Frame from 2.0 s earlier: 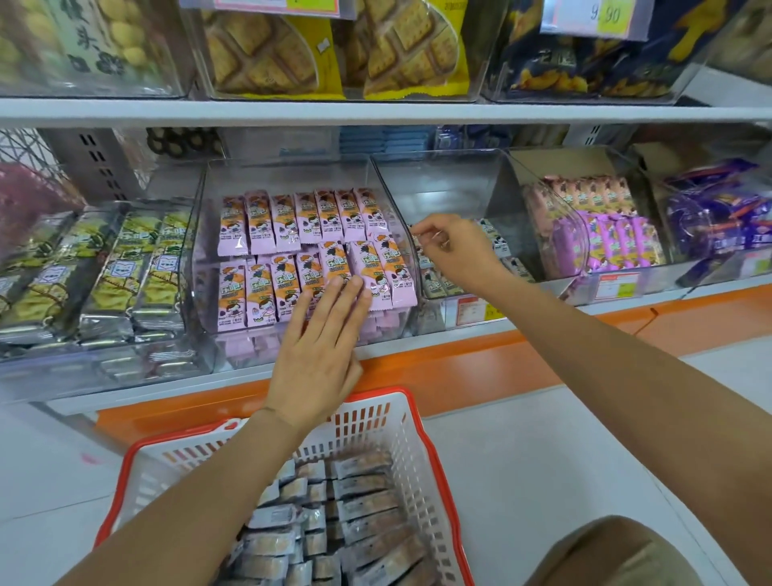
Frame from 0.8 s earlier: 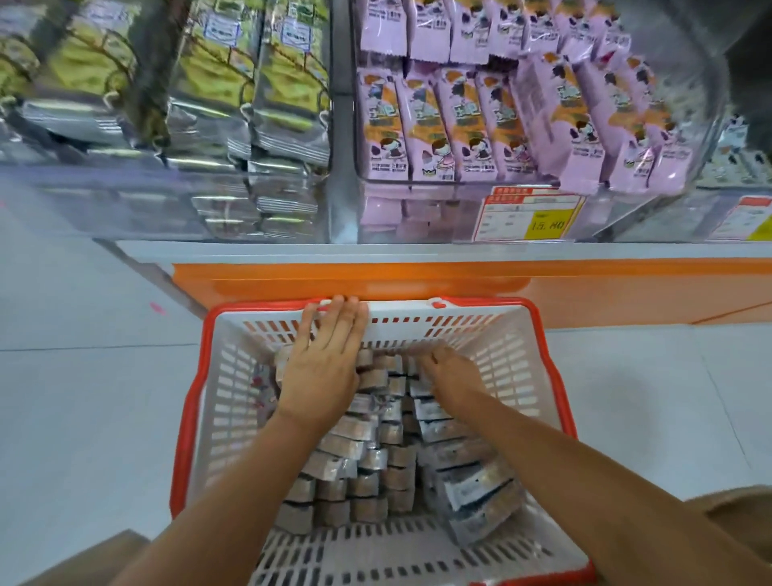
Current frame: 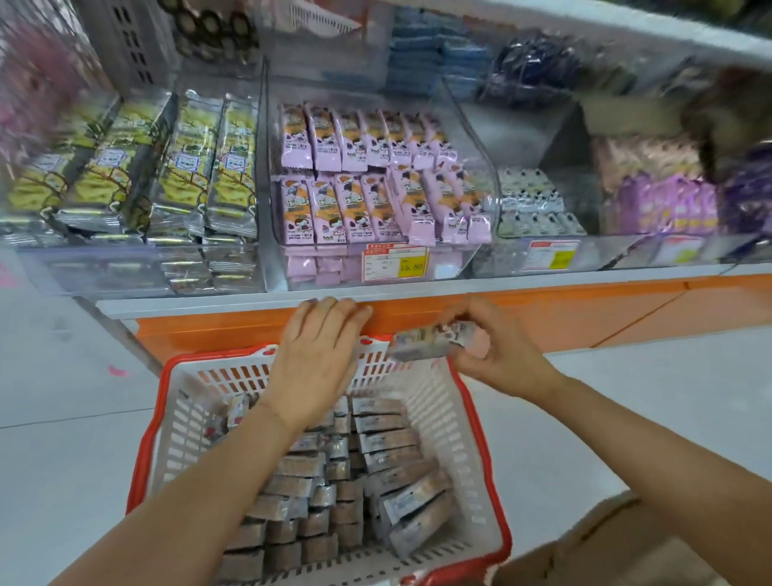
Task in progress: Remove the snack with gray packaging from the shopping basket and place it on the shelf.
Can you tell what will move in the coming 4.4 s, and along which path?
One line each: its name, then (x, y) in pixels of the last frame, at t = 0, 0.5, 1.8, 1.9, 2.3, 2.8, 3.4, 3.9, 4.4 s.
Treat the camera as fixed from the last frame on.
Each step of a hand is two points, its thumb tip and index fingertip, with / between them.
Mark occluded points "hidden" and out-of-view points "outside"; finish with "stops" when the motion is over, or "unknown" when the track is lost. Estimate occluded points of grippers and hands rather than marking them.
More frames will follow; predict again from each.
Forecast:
gray snack packet: (434, 342) (593, 191) (553, 176) stops
gray snack packet: (378, 406) (378, 406) (378, 406) (378, 406) (378, 406) (366, 415) (379, 401) (459, 354) (610, 180)
left hand: (349, 348)/(359, 304) (435, 278)/(454, 216) (407, 314)/(422, 274) (387, 339)/(398, 305) (327, 391)/(316, 350) (315, 399)/(319, 345) (304, 407)/(316, 345) (380, 356)/(391, 302) (433, 290)/(456, 222)
right hand: (450, 349)/(438, 326) (600, 201)/(621, 197) (516, 219)/(512, 221) (468, 273)/(463, 275) (378, 385)/(374, 376) (369, 415)/(358, 387) (380, 404)/(376, 383) (485, 361)/(478, 340) (621, 190)/(637, 181)

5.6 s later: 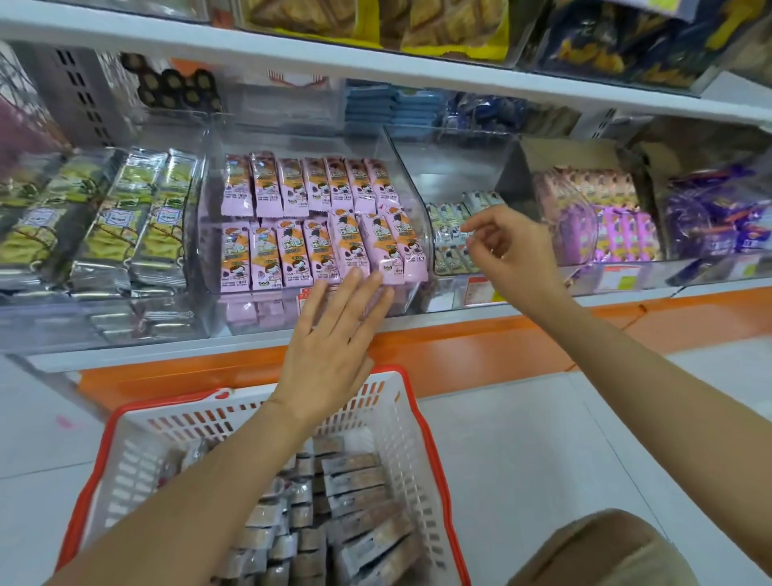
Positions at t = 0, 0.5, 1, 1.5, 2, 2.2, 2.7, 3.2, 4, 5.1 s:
gray snack packet: (350, 463) (350, 463) (335, 468) (333, 463) (435, 354) (532, 261) (478, 199) (464, 207) (464, 219) (464, 219)
gray snack packet: (355, 481) (355, 481) (355, 481) (355, 481) (355, 481) (355, 481) (355, 481) (355, 481) (355, 481) (325, 468)
left hand: (359, 337)/(379, 283) (281, 436)/(286, 378) (269, 456)/(274, 390) (275, 432)/(275, 381) (331, 374)/(343, 318) (358, 340)/(377, 278) (356, 327)/(379, 270) (356, 327)/(378, 268) (272, 437)/(279, 384) (262, 434)/(262, 378)
right hand: (473, 241)/(465, 231) (350, 437)/(344, 428) (341, 492)/(334, 460) (343, 473)/(341, 447) (463, 369)/(461, 349) (558, 277)/(569, 260) (484, 205)/(489, 198) (465, 219)/(468, 201) (327, 408)/(321, 400) (341, 475)/(345, 470)

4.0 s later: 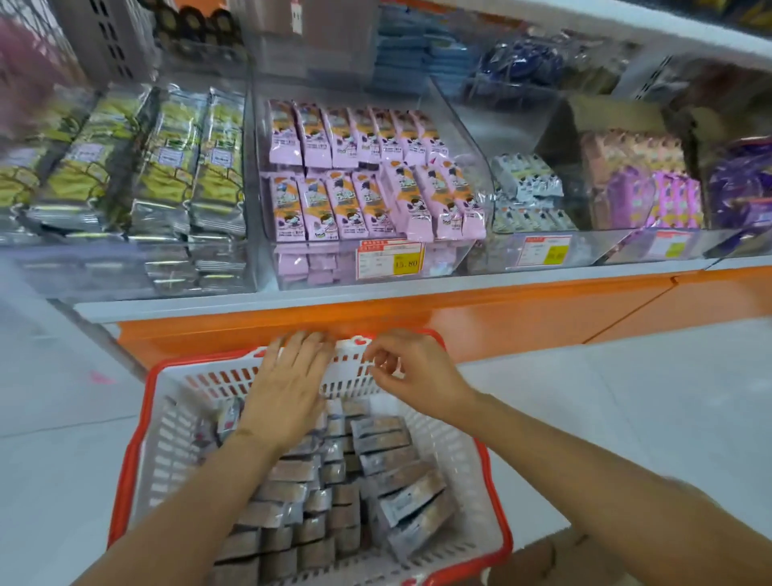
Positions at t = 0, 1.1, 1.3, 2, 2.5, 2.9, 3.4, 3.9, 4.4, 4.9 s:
gray snack packet: (376, 425) (363, 428) (395, 395) (523, 174) (494, 175) (505, 179) stops
gray snack packet: (382, 442) (382, 442) (382, 442) (382, 442) (382, 442) (382, 442) (382, 442) (365, 445) (368, 410) (380, 382)
left hand: (313, 396)/(319, 344) (301, 393)/(302, 338) (325, 382)/(335, 325) (392, 296)/(421, 224) (391, 285)/(420, 225) (384, 303)/(420, 237) (300, 405)/(300, 342) (276, 413)/(286, 353) (296, 402)/(290, 348) (368, 396)/(362, 365)
right hand: (374, 368)/(367, 359) (377, 435)/(382, 429) (408, 398)/(414, 394) (541, 165)/(562, 173) (492, 184)/(496, 179) (515, 172)/(510, 165) (376, 404)/(371, 393) (386, 445)/(365, 422) (376, 389)/(379, 391) (399, 360)/(399, 370)

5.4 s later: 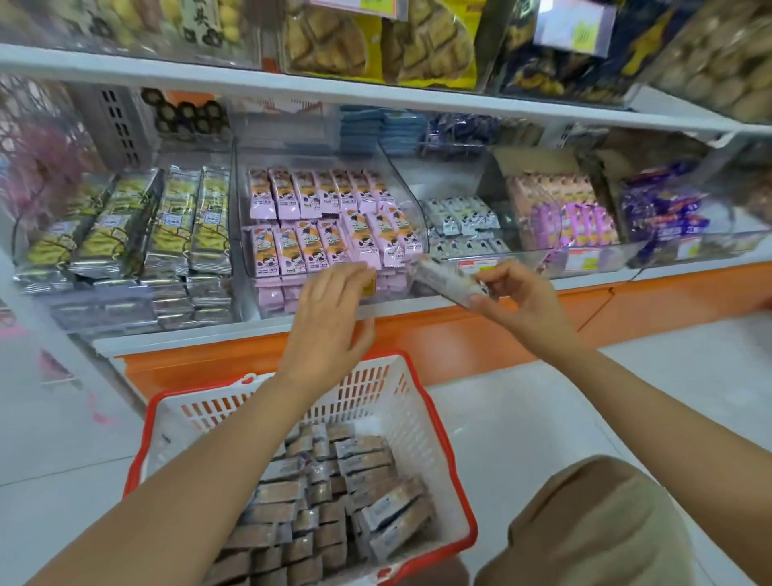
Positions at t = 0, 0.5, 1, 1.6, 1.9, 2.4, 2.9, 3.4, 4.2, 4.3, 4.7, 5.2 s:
gray snack packet: (449, 282) (441, 205) (434, 211) (437, 217) stops
gray snack packet: (361, 446) (361, 446) (361, 446) (361, 446) (361, 446) (348, 460) (347, 425) (445, 311) (430, 209) (426, 214) stops
left hand: (371, 313)/(371, 271) (352, 314)/(363, 261) (350, 309)/(364, 257) (314, 387)/(326, 338) (281, 425)/(278, 369) (266, 429)/(277, 379) (275, 417)/(281, 365) (338, 353)/(345, 299) (345, 315)/(354, 256) (347, 313)/(355, 256) (346, 322)/(357, 261) (320, 384)/(331, 321)
right hand: (468, 301)/(476, 285) (443, 211)/(450, 200) (430, 222)/(432, 210) (387, 328)/(385, 322) (346, 427)/(344, 415) (358, 457)/(344, 435) (345, 422)/(345, 406) (460, 315)/(462, 300) (422, 219)/(428, 207) (421, 227)/(423, 214) (428, 226)/(428, 214) (393, 344)/(388, 333)

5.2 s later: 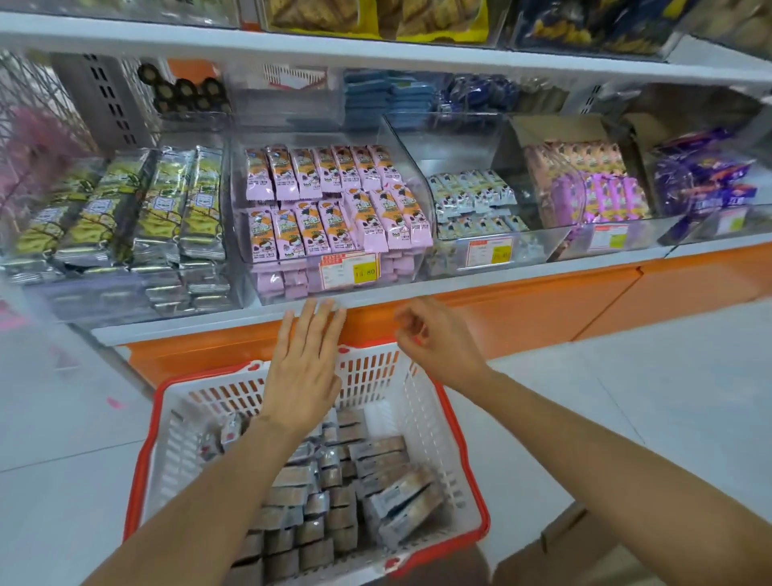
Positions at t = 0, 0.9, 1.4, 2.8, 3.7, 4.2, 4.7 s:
gray snack packet: (376, 447) (366, 463) (370, 439) (433, 195) stops
gray snack packet: (381, 464) (381, 464) (381, 464) (381, 464) (381, 464) (381, 464) (363, 474)
left hand: (324, 374)/(333, 308) (279, 418)/(281, 364) (285, 406)/(282, 354) (374, 279)/(379, 224) (356, 324)/(372, 258) (295, 405)/(293, 346) (290, 416)/(291, 364)
right hand: (398, 332)/(393, 321) (363, 462)/(359, 437) (370, 431)/(370, 427) (431, 201)/(426, 187) (432, 258)/(418, 251) (362, 436)/(356, 426) (376, 513)/(373, 495)

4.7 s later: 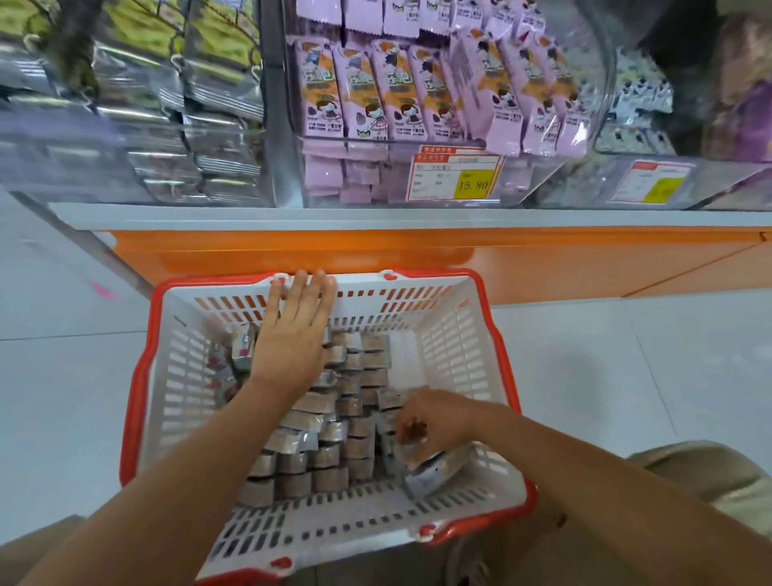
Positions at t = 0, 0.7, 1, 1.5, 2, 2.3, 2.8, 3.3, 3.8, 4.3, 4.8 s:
gray snack packet: (393, 417) (456, 324) (521, 327) (655, 243) (690, 137) (677, 136) (677, 136) (677, 136) (677, 136) (677, 136) hidden
gray snack packet: hidden (408, 401) (408, 401) (408, 401) (408, 401) (408, 401) (408, 401) (393, 419) (394, 418) (458, 374) (738, 133)
left hand: (316, 343)/(322, 282) (444, 324)/(452, 301) (502, 319)/(504, 320) (645, 221)/(638, 164) (492, 212)/(542, 116) (488, 214)/(538, 117) (422, 301)/(454, 246) (339, 331)/(334, 270) (335, 334)/(333, 269) (370, 330)/(384, 262) (450, 250)/(501, 156)
right hand: (405, 462)/(400, 440) (502, 303)/(490, 299) (592, 309)/(579, 303) (707, 260)/(704, 236) (713, 126)/(717, 132) (715, 135)/(705, 149) (512, 294)/(508, 289) (402, 455)/(396, 425) (401, 441)/(387, 416) (477, 382)/(474, 372) outside

